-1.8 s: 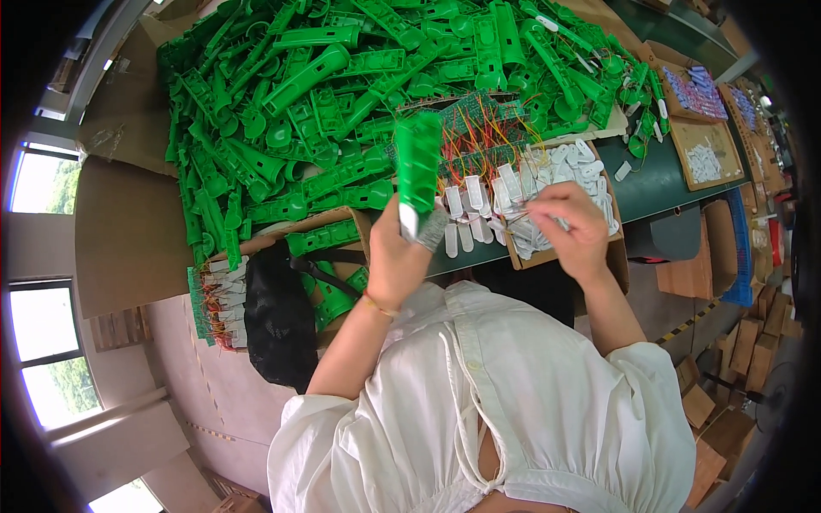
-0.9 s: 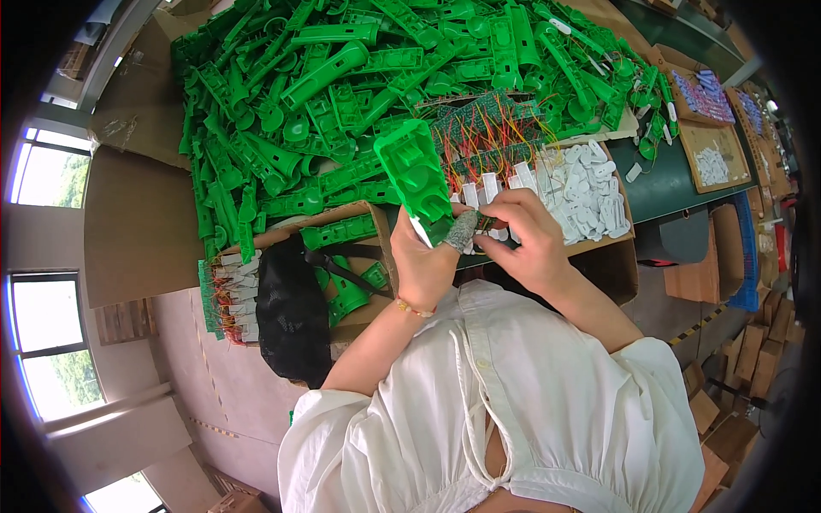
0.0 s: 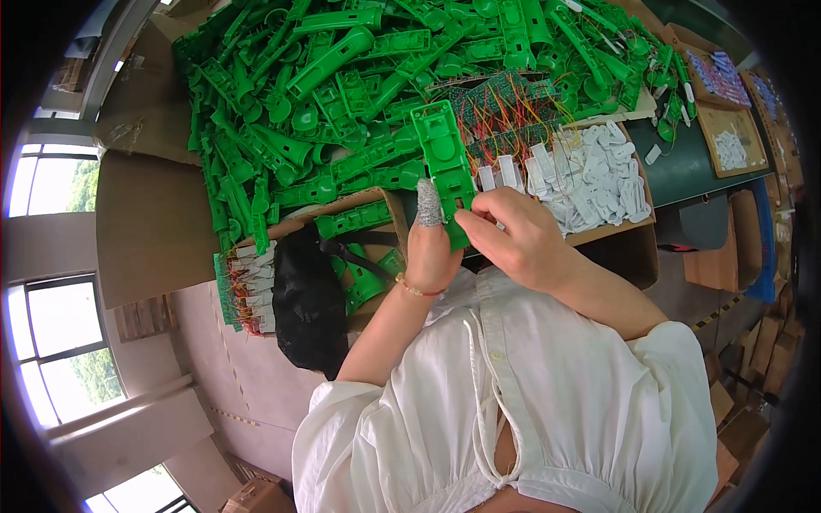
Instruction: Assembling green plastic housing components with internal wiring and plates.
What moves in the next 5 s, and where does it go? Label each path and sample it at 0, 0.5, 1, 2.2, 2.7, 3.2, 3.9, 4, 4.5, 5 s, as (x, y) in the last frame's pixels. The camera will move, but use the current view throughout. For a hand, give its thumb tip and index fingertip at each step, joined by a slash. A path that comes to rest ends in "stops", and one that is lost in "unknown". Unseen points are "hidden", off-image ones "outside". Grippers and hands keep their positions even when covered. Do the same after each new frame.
green plastic housing half: (446, 173) (453, 165) (456, 168) (465, 170) (471, 166) (495, 182) (570, 203) (617, 225) hidden hidden
small wired circuit board with white tab: (462, 221) (470, 211) (460, 210) (469, 212) (471, 218) (486, 238) (551, 238) (607, 260) hidden hidden
left hand: (420, 185)/(461, 176) (444, 190)/(463, 175) (441, 220)/(459, 172) (454, 205)/(472, 199) (466, 214)/(477, 188) (485, 234)/(485, 194) (494, 264)/(505, 189) (442, 215)/(436, 164) (376, 164)/(380, 134) (371, 227)/(389, 191)
right hand: (478, 227)/(469, 212) (493, 219)/(482, 196) (482, 221)/(475, 196) (486, 221)/(483, 202) (492, 226)/(489, 195) (498, 237)/(488, 204) (569, 244)/(561, 198) (618, 257)/(608, 218) (624, 259)/(622, 250) (596, 195)/(596, 178)

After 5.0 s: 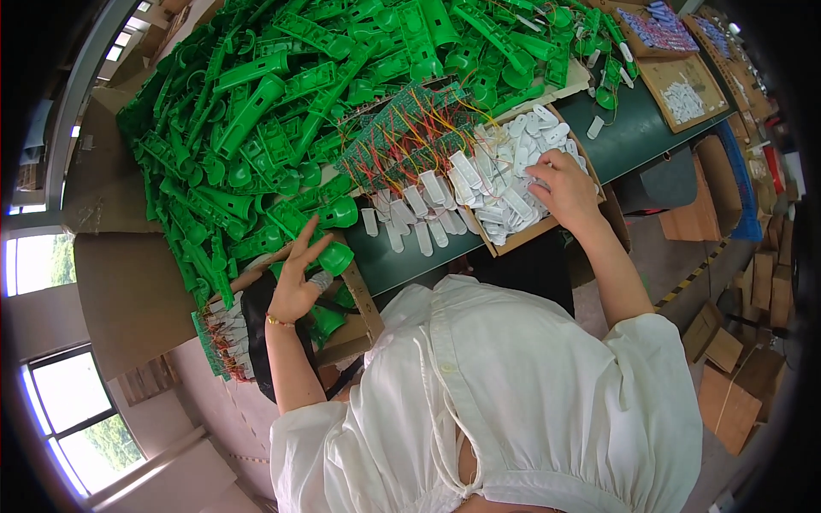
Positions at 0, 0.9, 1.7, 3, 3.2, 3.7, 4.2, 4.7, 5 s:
green plastic housing half: (305, 235) (367, 228) (370, 212) (275, 229) (267, 217) (260, 216) (296, 210) (313, 210) (322, 212)
strip of wired circuit boards: hidden (415, 158) (415, 158) (351, 156) (370, 194) (388, 207) (383, 239) (399, 243) (398, 239)
small white plastic plate: (536, 181) (395, 245) (390, 248) (298, 255) (297, 253) (296, 247) (314, 240) (325, 244) (328, 236)
left hand: (318, 268)/(326, 231) (396, 272)/(335, 222) (403, 275)/(360, 200) (323, 241)/(311, 222) (338, 231)/(304, 205) (342, 219)/(304, 204) (273, 239)/(326, 198) (296, 245)/(342, 200) (308, 236)/(347, 207)
right hand: (537, 186)/(532, 169) (409, 253)/(403, 232) (395, 252)/(404, 244) (381, 140)/(373, 136) (395, 184)/(380, 180) (406, 218)/(386, 200) (395, 247)/(376, 228) (402, 254)/(379, 237) (400, 251)/(383, 230)

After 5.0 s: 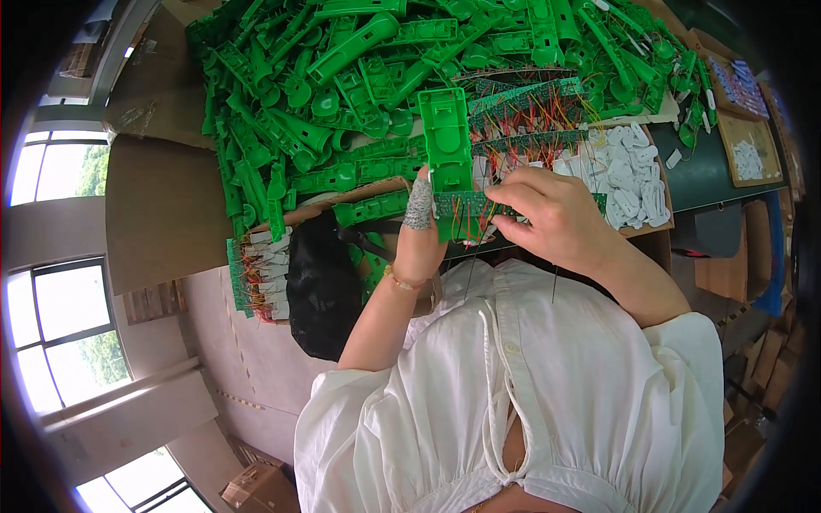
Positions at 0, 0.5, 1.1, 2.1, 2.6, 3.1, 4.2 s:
green plastic housing half: (448, 154) (447, 154) (453, 162) (437, 143) (507, 142) (526, 158) (522, 178)
strip of wired circuit boards: (516, 204) (519, 207) (521, 196) (585, 156) (587, 141) stops
small white plastic plate: (430, 183) hidden hidden (425, 171) (484, 193) (495, 203) hidden
left hand: (411, 177)/(454, 160) (427, 179)/(465, 173) (457, 192)/(462, 171) (446, 173)/(450, 157) (502, 215)/(488, 147) (508, 221)/(500, 162) (503, 210)/(468, 159)
right hand: (504, 218)/(497, 191) (504, 220)/(495, 196) (497, 211)/(492, 189) (562, 158)/(565, 141) (507, 201)/(496, 170) (511, 213)/(506, 179) (519, 205)/(495, 158)

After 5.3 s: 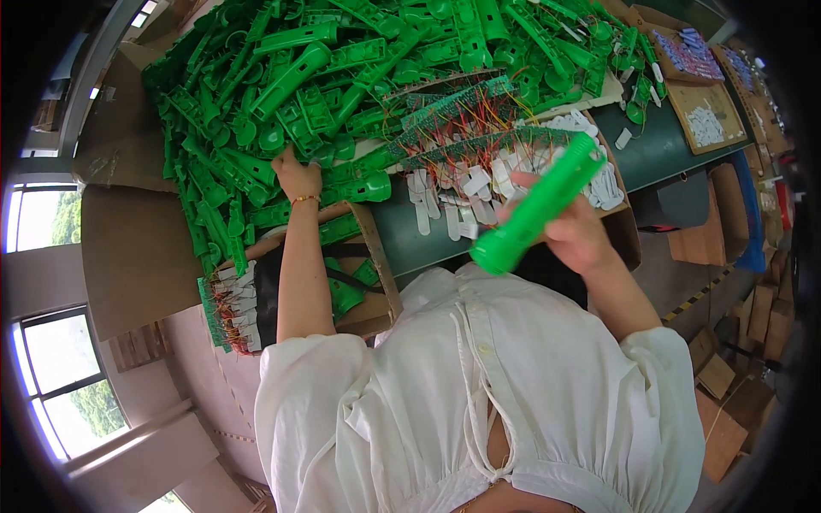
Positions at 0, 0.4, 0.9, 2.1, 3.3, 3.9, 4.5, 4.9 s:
green plastic housing half: (541, 203) (638, 246) hidden hidden hidden hidden hidden hidden
green plastic housing half: hidden hidden (253, 153) (462, 204) (442, 193) (450, 186) (424, 184) (394, 168)
small white plastic plate: hidden hidden hidden (596, 183) (465, 226) (466, 222) (425, 213) (400, 208)
left hand: (314, 159)/(289, 141) (311, 147)/(291, 140) (243, 197)/(233, 182) (422, 224)/(401, 177) (483, 253)/(455, 185) (487, 248)/(447, 176) (448, 220)/(443, 196) (438, 206)/(428, 185)
right hand: (556, 227)/(519, 174) (635, 261)/(626, 237) (602, 211)/(601, 204) (590, 183)/(589, 173) (473, 226)/(472, 217) (473, 220)/(481, 212) (509, 156)/(508, 152) (575, 129)/(585, 124)

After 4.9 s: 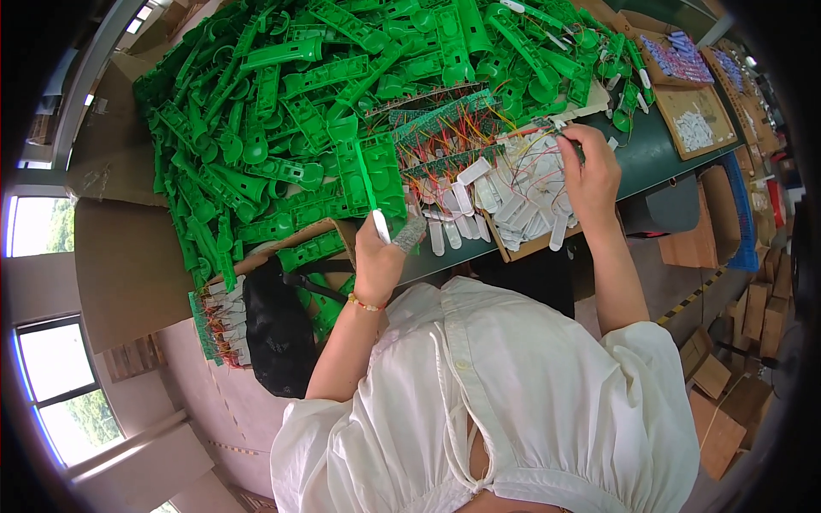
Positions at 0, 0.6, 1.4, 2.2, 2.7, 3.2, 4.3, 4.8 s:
green plastic housing half: (375, 186) (367, 167) (392, 170) (399, 176) (408, 173) (412, 174) (405, 178) (361, 151)
strip of wired circuit boards: (520, 135) (494, 201) (452, 213) (453, 223) (458, 222) (460, 224) (465, 202) (488, 140)
small white plastic plate: (381, 226) (385, 226) (381, 210) (389, 214) (394, 217) (399, 217) (400, 212) (371, 185)
left hand: (418, 223)/(409, 201) (445, 207)/(411, 174) (357, 195)/(403, 172) (381, 206)/(413, 183) (373, 202)/(418, 177) (376, 205)/(420, 175) (414, 212)/(404, 193) (388, 184)/(380, 171)
right hand: (556, 140)/(566, 135) (480, 207)/(479, 191) (447, 229)/(433, 210) (448, 232)/(435, 214) (449, 238)/(440, 218) (456, 235)/(445, 215) (442, 226)/(438, 209) (518, 125)/(516, 105)

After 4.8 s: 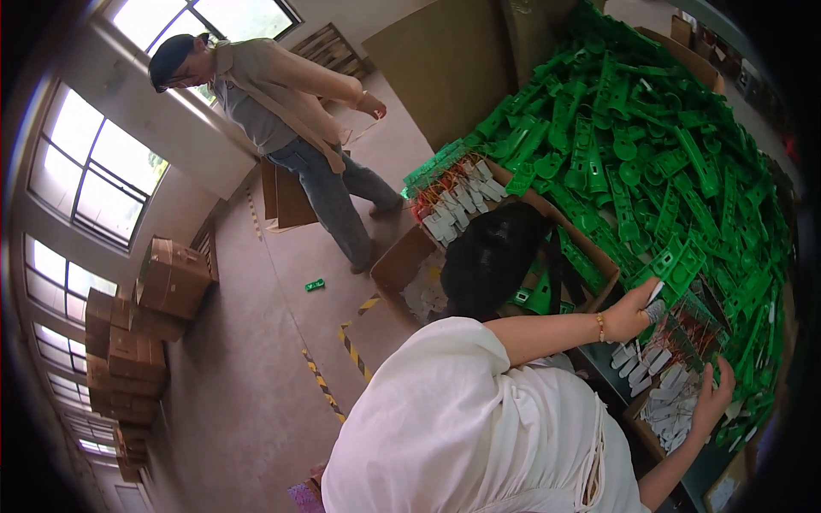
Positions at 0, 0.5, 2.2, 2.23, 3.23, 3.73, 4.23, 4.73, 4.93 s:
green plastic housing half: (676, 273) (698, 315) (695, 278) (693, 279) (668, 322) (659, 302) (670, 347) (621, 270) (597, 239)
green plastic housing half: (314, 285) (314, 285) (314, 285) (314, 285) (515, 114) (374, 222) hidden hidden hidden
small white plastic plate: (655, 291) (671, 324) (682, 279) (679, 281) (643, 328) (641, 312) (650, 351) (599, 291) (564, 259)
left hand: (663, 305)/(667, 293) (660, 348)/(671, 321) (403, 167)/(390, 146) (394, 170)/(382, 154) (533, 148)/(528, 124) (375, 238)/(373, 229) (428, 142)/(415, 147) (413, 210)/(417, 190) (544, 278)/(557, 225)
right hand: (711, 366)/(720, 356) (672, 346)/(676, 328) (685, 289)/(688, 270) (681, 290)/(685, 272) (650, 334)/(654, 325) (646, 316)/(650, 305) (656, 359)/(662, 349) (603, 290)/(613, 275) (574, 272)/(582, 252)

